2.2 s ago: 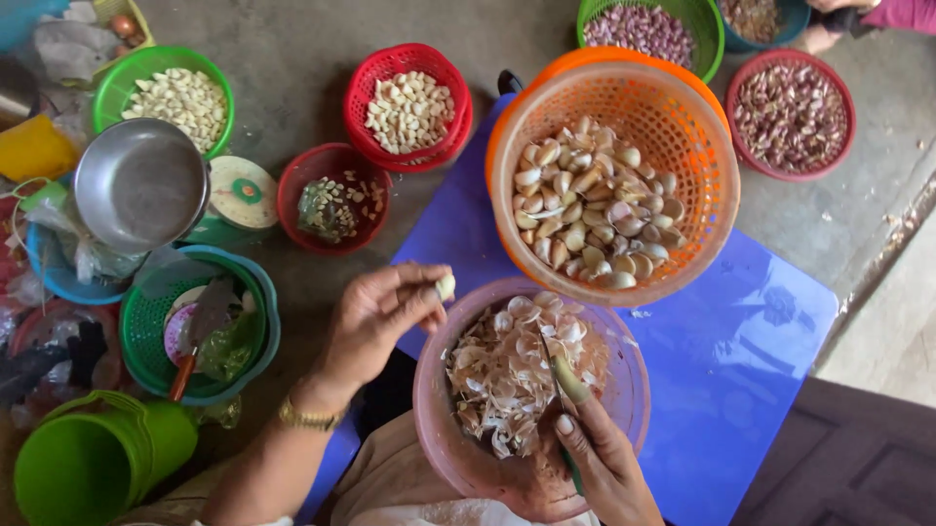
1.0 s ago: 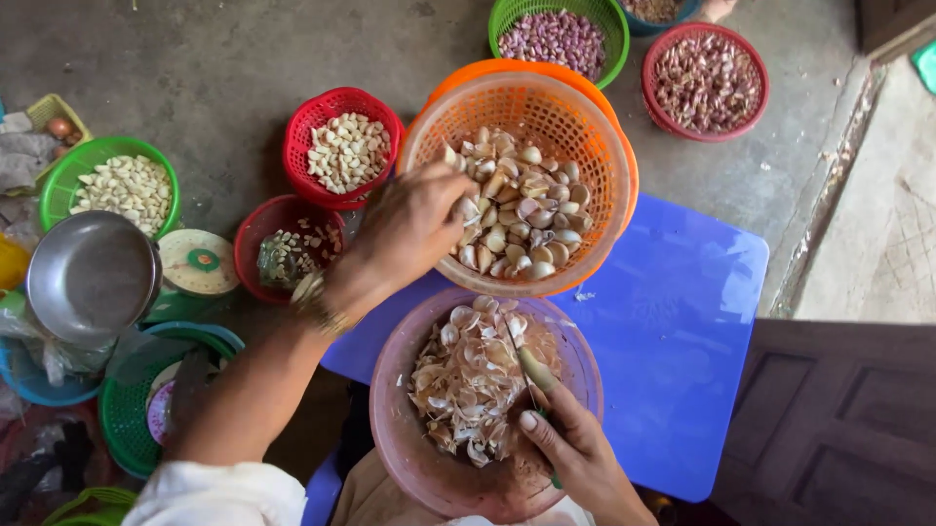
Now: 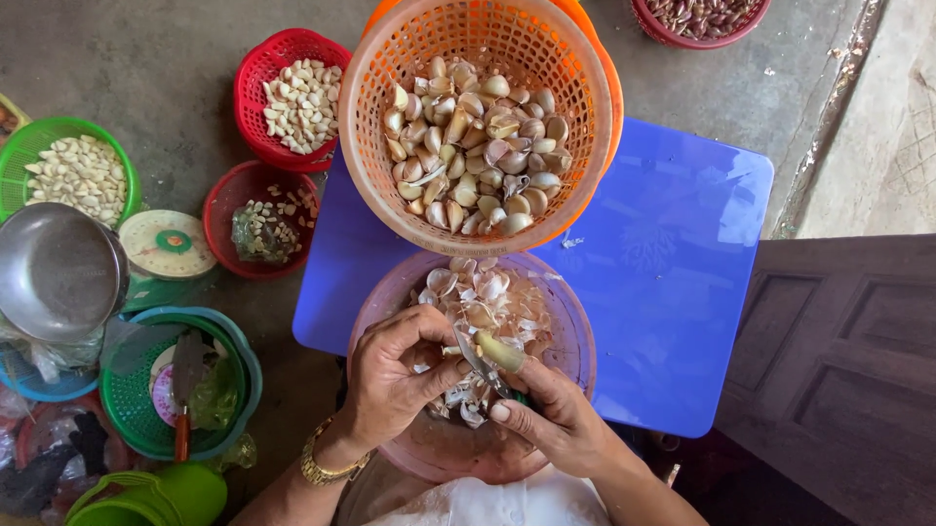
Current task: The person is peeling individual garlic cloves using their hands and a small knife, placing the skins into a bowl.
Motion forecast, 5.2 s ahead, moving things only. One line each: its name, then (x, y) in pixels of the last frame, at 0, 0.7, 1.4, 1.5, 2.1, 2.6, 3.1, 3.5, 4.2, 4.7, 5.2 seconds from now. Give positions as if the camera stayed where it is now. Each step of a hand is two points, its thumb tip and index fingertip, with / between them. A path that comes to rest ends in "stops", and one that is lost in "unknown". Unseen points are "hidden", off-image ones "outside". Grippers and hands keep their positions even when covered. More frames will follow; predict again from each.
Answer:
small green-handled knife: (493, 378) (501, 376) (503, 392) (491, 396) (496, 384) (508, 374) (499, 390) (501, 387) (497, 382) (499, 374) (519, 362)
left hand: (471, 364)/(460, 352) (462, 371)/(452, 360) (435, 367)/(438, 332) (456, 377)/(446, 348) (462, 371)/(453, 349) (441, 365)/(446, 334) (459, 380)/(449, 344) (458, 384)/(452, 354) (456, 371)/(455, 355) (453, 376)/(442, 359) (459, 383)/(458, 352)
right hand: (495, 404)/(478, 340) (503, 395)/(483, 358) (499, 416)/(488, 339) (490, 417)/(479, 343) (491, 398)/(476, 340) (501, 385)/(496, 312) (494, 406)/(474, 346) (495, 403)/(476, 347) (490, 396)/(475, 342) (493, 390)/(482, 328) (514, 379)/(509, 320)

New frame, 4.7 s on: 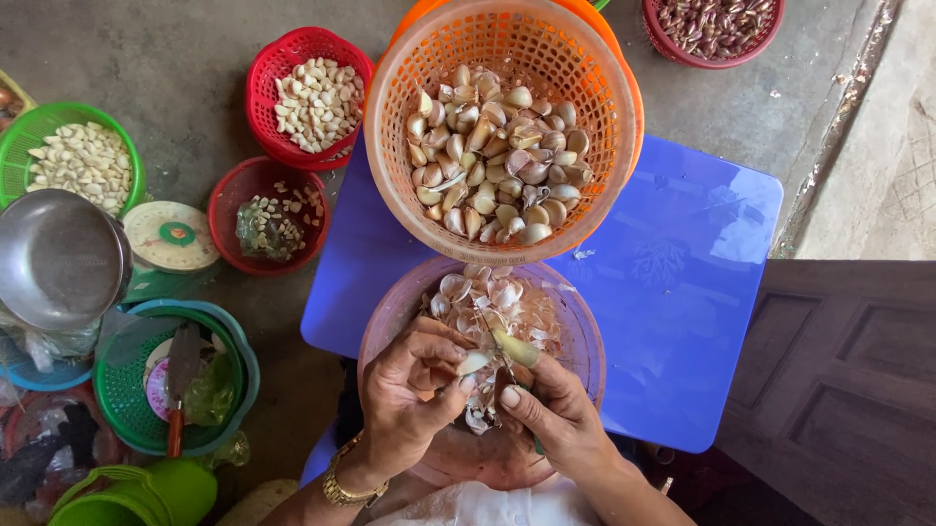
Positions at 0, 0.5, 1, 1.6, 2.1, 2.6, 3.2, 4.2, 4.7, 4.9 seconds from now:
small green-handled knife: (513, 380) (534, 368) (529, 377) (505, 399) (508, 396) (531, 389) (498, 414) (478, 402) (499, 386) (520, 377)
garlic clove: (472, 362) (476, 370) (448, 355) (456, 366) (463, 369) (447, 374) (460, 390) (429, 371) (387, 355) (300, 246)
left hand: (470, 380)/(460, 363) (475, 387)/(475, 356) (447, 370)/(441, 355) (461, 376)/(459, 366) (467, 381)/(459, 365) (444, 393)/(433, 369) (461, 408)/(447, 382) (429, 390)/(416, 362) (380, 366)/(373, 351) (301, 245)/(293, 242)
right hand: (508, 395)/(498, 333) (529, 385)/(525, 326) (522, 393)/(513, 320) (494, 412)/(477, 350) (503, 415)/(467, 358) (537, 402)/(522, 331) (507, 435)/(469, 379) (485, 405)/(455, 358) (500, 400)/(487, 345) (488, 397)/(480, 364)

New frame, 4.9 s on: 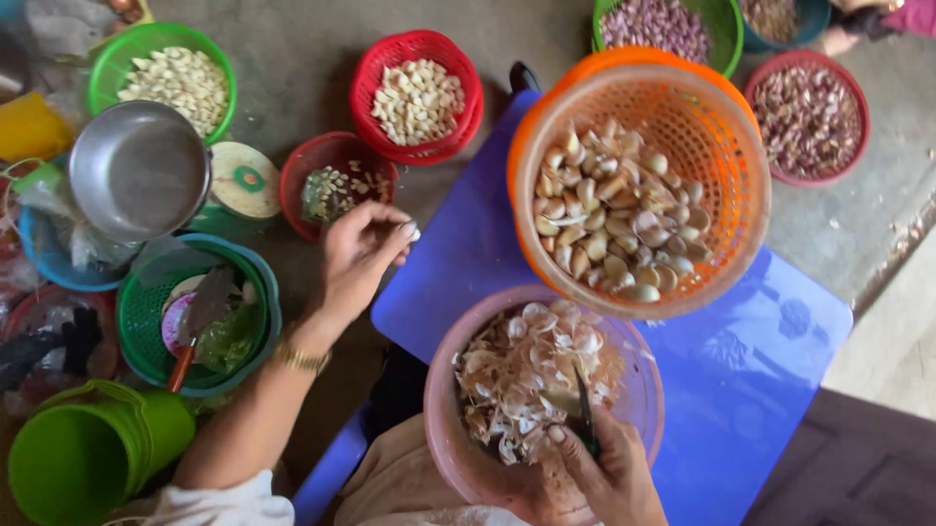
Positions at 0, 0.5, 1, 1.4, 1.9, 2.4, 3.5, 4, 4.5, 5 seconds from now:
small green-handled knife: (586, 419) (598, 450) (626, 440) (649, 438) (652, 449) (618, 437) (575, 439) (587, 439) (584, 419) (587, 439)
garlic clove: hidden hidden hidden hidden hidden (600, 241) (569, 412) (565, 409) (555, 404) (551, 395)
left hand: (414, 232)/(406, 226) (538, 183)/(534, 158) (543, 223)/(567, 227) (591, 283)/(604, 266) (565, 230)/(567, 241) (607, 259)/(609, 244) (577, 423)/(557, 409) (573, 426)/(563, 409) (558, 417)/(552, 402) (546, 413)/(544, 384)
right hand: (552, 429)/(546, 395) (558, 444)/(561, 412) (580, 445)/(572, 437) (606, 436)/(593, 426) (626, 454)/(658, 381) (604, 449)/(614, 382) (579, 465)/(569, 398) (584, 449)/(570, 393) (586, 443)/(569, 389) (590, 469)/(565, 390)

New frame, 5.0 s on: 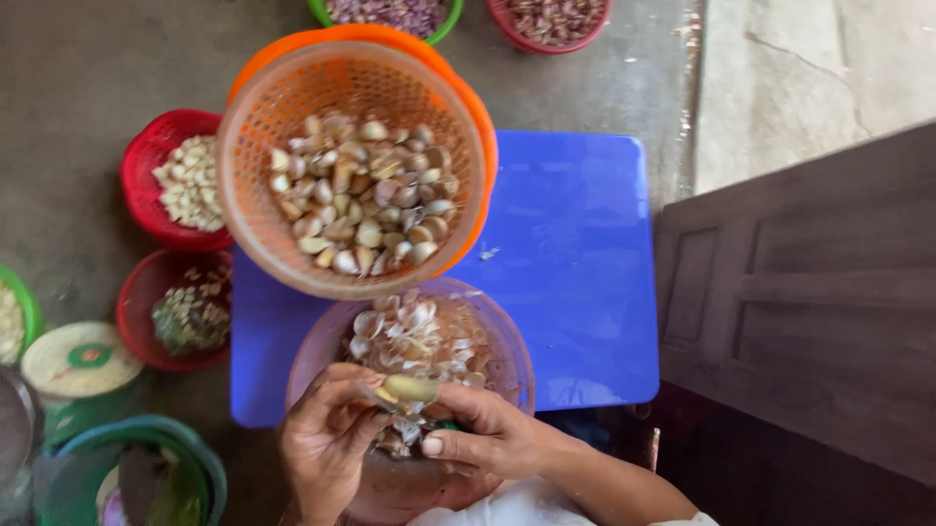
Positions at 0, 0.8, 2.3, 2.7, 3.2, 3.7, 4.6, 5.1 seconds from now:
small green-handled knife: (424, 416) (448, 380) (429, 406) (434, 403) (437, 401) (458, 381) hidden hidden
garlic clove: (385, 396) (388, 392) (387, 386) (389, 384) (384, 399) (294, 414) hidden hidden
left hand: (385, 417)/(376, 390) (378, 407)/(377, 387) (375, 398)/(378, 376) (374, 394)/(378, 373) (369, 394)/(383, 381) (284, 415)/(292, 397) (343, 187)/(363, 176) (325, 173)/(349, 176)
right hand: (429, 444)/(392, 385) (444, 398)/(425, 339) (425, 426)/(400, 364) (431, 426)/(406, 371) (435, 420)/(412, 366) (451, 398)/(439, 326) unknown

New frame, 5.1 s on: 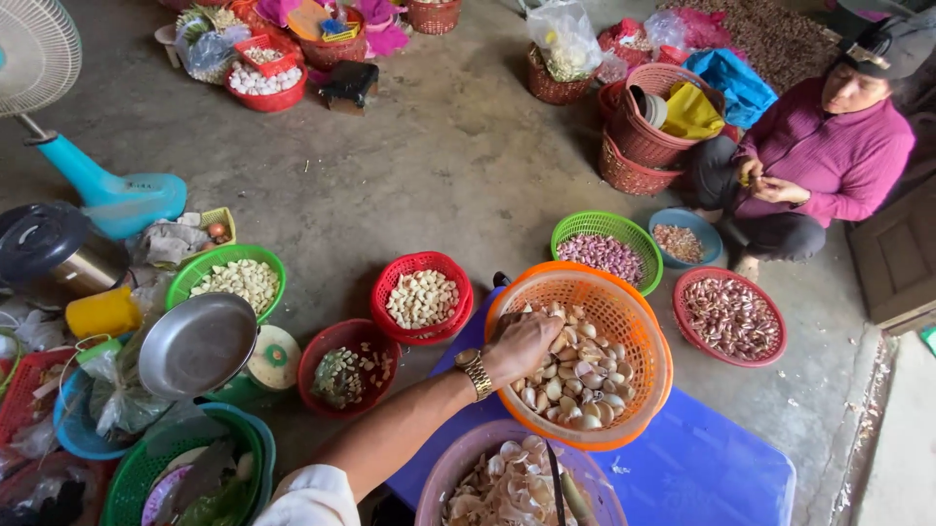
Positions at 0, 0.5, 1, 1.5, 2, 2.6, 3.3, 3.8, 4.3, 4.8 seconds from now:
small green-handled knife: hidden (566, 517) outside outside outside outside outside outside outside outside
garlic clove: hidden hidden (547, 496) (538, 507) (541, 503) (532, 501) (532, 495) (529, 492) (516, 494) (518, 488)
left hand: (532, 335)/(549, 345) (532, 342)/(552, 327) (550, 512)/(551, 494) (544, 520)/(541, 498) (542, 516)/(535, 503) (525, 506)/(523, 495) (526, 506)/(526, 481) (519, 495)/(519, 484) (510, 491)/(505, 483) (511, 494)/(506, 484)

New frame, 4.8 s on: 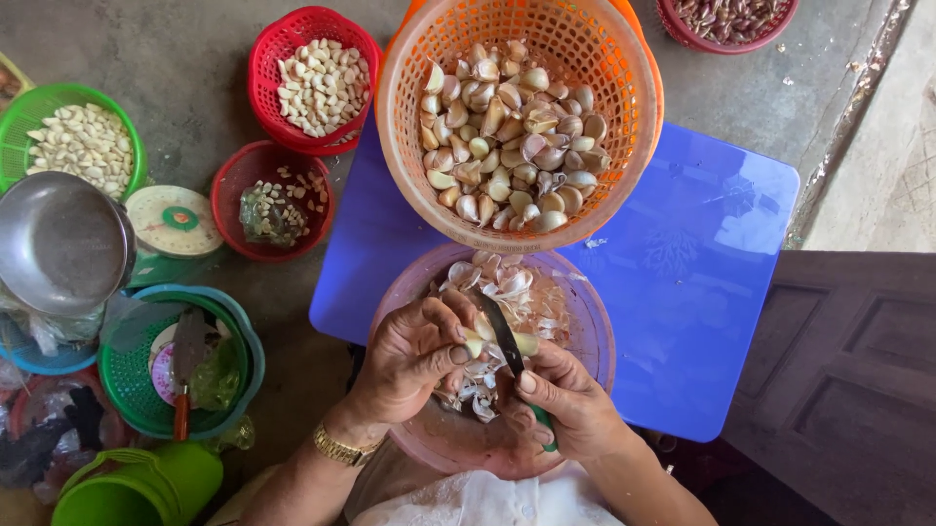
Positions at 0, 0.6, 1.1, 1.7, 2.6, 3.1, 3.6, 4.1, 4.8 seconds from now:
small green-handled knife: (516, 367) (512, 344) (528, 353) (545, 356) (541, 361) (543, 350) (557, 356) (538, 358) (561, 343)
garlic clove: hidden hidden hidden (513, 290) (513, 337) (507, 327) (500, 318) (506, 330) (481, 332)
left hand: (465, 353)/(456, 344) (293, 135)/(283, 127) (487, 169)/(478, 189) (508, 294)/(513, 288) (519, 346)/(502, 341) (520, 342)/(503, 307) (490, 334)/(486, 306) (500, 338)/(498, 314) (483, 342)/(478, 324)
right hand: (525, 385)/(502, 342) (505, 370)/(496, 305) (519, 376)/(529, 290) (550, 367)/(532, 294) (532, 378)/(515, 319) (540, 368)/(527, 330) (557, 376)/(537, 330) (542, 378)/(517, 326) (554, 354)/(561, 273)

